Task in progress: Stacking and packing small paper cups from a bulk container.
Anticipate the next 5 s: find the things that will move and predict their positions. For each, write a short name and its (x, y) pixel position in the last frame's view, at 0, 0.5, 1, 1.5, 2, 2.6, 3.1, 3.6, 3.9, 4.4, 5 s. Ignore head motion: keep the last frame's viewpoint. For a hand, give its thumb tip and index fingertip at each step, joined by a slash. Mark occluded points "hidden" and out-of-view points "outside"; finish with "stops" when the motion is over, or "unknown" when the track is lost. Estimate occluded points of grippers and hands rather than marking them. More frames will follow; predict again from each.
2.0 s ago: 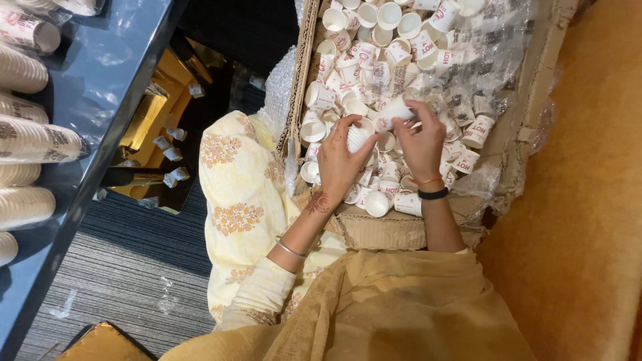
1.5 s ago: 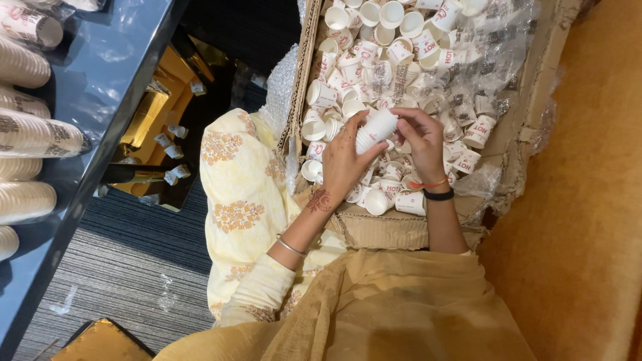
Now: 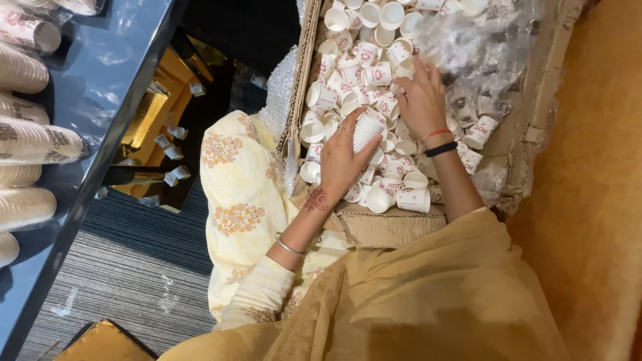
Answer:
stack of white paper cups: (366, 131) (367, 133) (365, 126) (367, 126) (367, 128) (375, 136) (377, 129) (359, 123) (360, 125) (383, 125) (403, 127)
small printed paper cup: (405, 70) (394, 102) hidden hidden hidden hidden hidden hidden hidden hidden hidden
small printed paper cup: hidden hidden hidden hidden hidden (413, 110) (391, 113) hidden hidden hidden hidden
small printed paper cup: hidden hidden hidden hidden hidden hidden hidden (377, 129) (388, 114) (405, 105) hidden
left hand: (379, 137)/(362, 107) (380, 141)/(363, 108) (378, 138)/(361, 104) (379, 135)/(361, 104) (380, 137)/(361, 107) (386, 150)/(369, 112) (386, 151)/(373, 114) (346, 127)/(347, 106) (342, 127)/(348, 108) (370, 137)/(362, 115) (397, 147)/(391, 121)
right hand: (401, 97)/(395, 86) (411, 100)/(409, 82) (403, 131)/(405, 106) (416, 173)/(412, 150) (396, 153)/(394, 153) (431, 116)/(426, 126) (412, 120)/(399, 115) (388, 126)/(379, 123) (392, 120)/(388, 108) (419, 104)/(422, 95) (377, 163)/(437, 96)

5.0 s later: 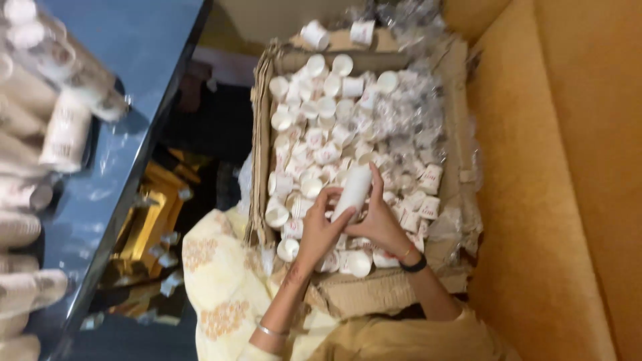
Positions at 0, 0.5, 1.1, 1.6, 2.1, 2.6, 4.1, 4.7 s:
stack of white paper cups: (353, 193) (417, 169) (413, 171) (411, 174) (419, 186) (419, 217) (360, 227) (365, 226)
clear plastic sleeve: hidden (406, 101) (406, 101) (366, 144) (311, 220) (310, 249) (280, 232) (290, 222)
left hand: (353, 210)/(342, 189) (351, 119)/(338, 109) (379, 165)/(366, 104) (336, 134)/(339, 129) (309, 210)/(329, 195) (332, 220)/(339, 209) (332, 239)/(342, 200) (336, 240)/(353, 199)
right hand: (340, 227)/(374, 162) (390, 183)/(468, 158) (382, 185)/(455, 161) (380, 188)/(454, 162) (389, 194)/(470, 183) (384, 230)/(486, 216) (374, 246)/(382, 236) (373, 245)/(381, 236)

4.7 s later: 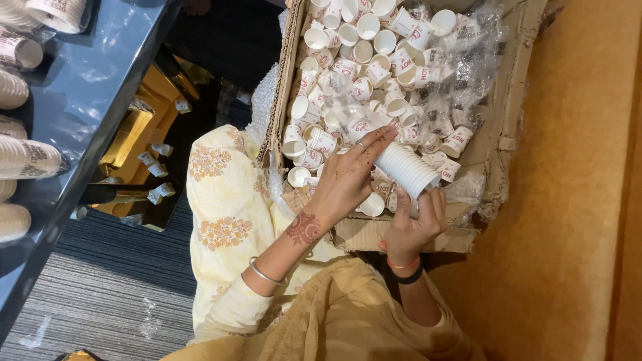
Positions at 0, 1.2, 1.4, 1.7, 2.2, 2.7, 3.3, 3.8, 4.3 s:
stack of white paper cups: (399, 163) (374, 130) (367, 131) (378, 151) (383, 155) (373, 170) (374, 167) (332, 188) outside
clear plastic sleeve: (356, 120) (371, 125) (365, 128) (378, 151) (383, 155) (373, 170) (374, 167) (332, 188) outside
left hand: (363, 174)/(397, 130) (377, 196)/(414, 157) (370, 177)/(403, 140) (369, 169)/(395, 132) (381, 182)/(385, 135) (386, 183)/(374, 156) (361, 148)/(352, 152) (316, 202)/(315, 170) (24, 321)/outside
right hand: (403, 184)/(413, 177) (377, 168)/(386, 148) (379, 170)/(378, 145) (383, 165)/(400, 137) (405, 156)/(401, 150) (386, 166)/(384, 164) (377, 192)/(406, 156) (334, 207)/(348, 171) (440, 7)/(417, 18)

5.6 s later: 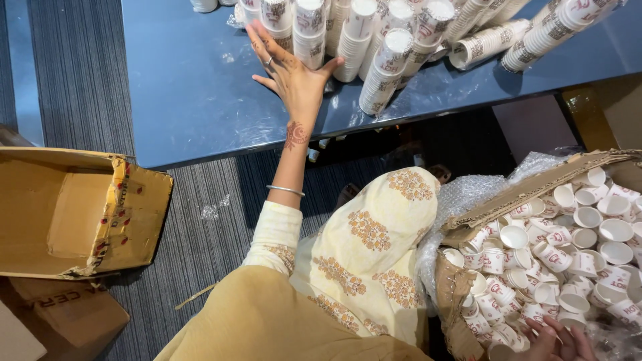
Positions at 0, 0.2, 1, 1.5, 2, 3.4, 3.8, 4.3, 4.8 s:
wrapped stack of cups: (383, 72) (383, 72) (391, 45) (381, 25) hidden hidden hidden hidden hidden
wrapped stack of cups: (423, 42) (423, 42) (454, 58) (434, 37) hidden hidden hidden hidden hidden
small printed paper cup: hidden hidden hidden hidden hidden hidden hidden (521, 313) (494, 307)
left hand: (347, 59)/(256, 28) (351, 53)/(264, 19) (442, 74)/(367, 53) (434, 38)/(360, 17) (479, 128)/(405, 83) (491, 297)/(507, 279) (493, 281)/(492, 273) (484, 277)/(481, 269) (498, 281)/(493, 274)
right hand: (562, 338)/(573, 321) (549, 338)/(567, 320) (523, 335)/(542, 334) (525, 332)/(542, 333) (523, 346)/(543, 345) (508, 301)/(528, 287) (488, 302)/(500, 285) (513, 311)/(528, 299) (485, 306)/(498, 292)

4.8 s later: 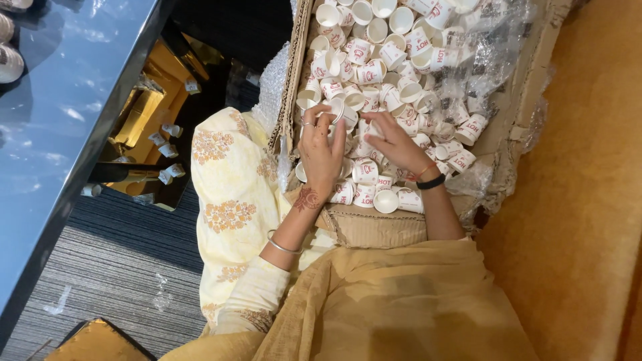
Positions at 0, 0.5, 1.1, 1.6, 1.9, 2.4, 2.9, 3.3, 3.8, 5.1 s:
stack of white paper cups: (332, 110) (349, 135) (319, 119) (334, 127) (355, 137) (328, 119) (327, 120) (330, 119) (334, 123) (357, 150)
small printed paper cup: (373, 130) (392, 112) hidden hidden hidden hidden hidden hidden hidden hidden
small printed paper cup: hidden hidden (362, 170) (371, 113) (371, 118) hidden hidden hidden hidden hidden
small printed paper cup: hidden hidden hidden hidden hidden hidden (358, 163) (351, 179) (343, 182) (371, 131)
left hand: (341, 121)/(334, 120) (359, 141)/(341, 100) (331, 117)/(316, 94) (348, 125)/(338, 106) (373, 146)/(355, 112) (342, 122)/(324, 97) (340, 122)/(322, 97) (343, 122)/(324, 98) (349, 126)/(328, 100) (371, 150)/(370, 121)
right hand: (367, 139)/(365, 116) (400, 107)/(401, 86) (357, 172)/(343, 165) (369, 124)/(376, 116) (379, 118)/(377, 115) (358, 157)/(356, 147) (347, 177)/(339, 167) (349, 174)/(345, 172) (346, 181)/(348, 170) (378, 130)/(385, 89)

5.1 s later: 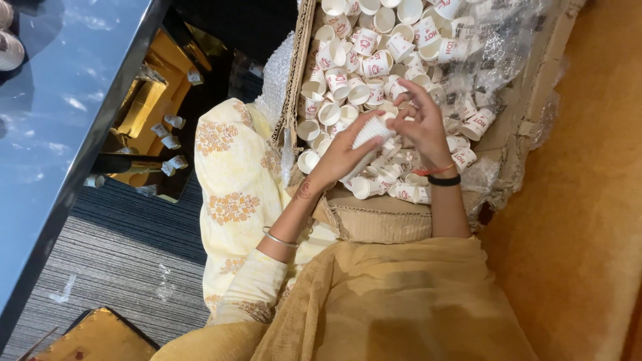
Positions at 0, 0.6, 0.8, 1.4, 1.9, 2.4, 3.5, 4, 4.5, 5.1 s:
stack of white paper cups: (367, 142) (353, 129) (365, 126) (366, 123) (361, 120) (359, 119) (386, 148) (383, 130) (371, 140) hidden
small printed paper cup: hidden (384, 113) (401, 92) hidden hidden hidden hidden hidden hidden hidden
left hand: (382, 142)/(381, 113) (358, 114)/(359, 99) (373, 127)/(366, 107) (375, 130)/(366, 103) (369, 123)/(359, 101) (368, 123)/(357, 101) (392, 163)/(393, 127) (389, 144)/(385, 111) (377, 147)/(367, 118) (368, 157)/(363, 129)
right hand: (389, 123)/(398, 80) (391, 113)/(390, 92) (416, 96)/(421, 79) (414, 102)/(411, 95) (398, 130)/(400, 101) (388, 157)/(384, 129) (407, 128)/(396, 107) (408, 77)/(414, 47) outside outside

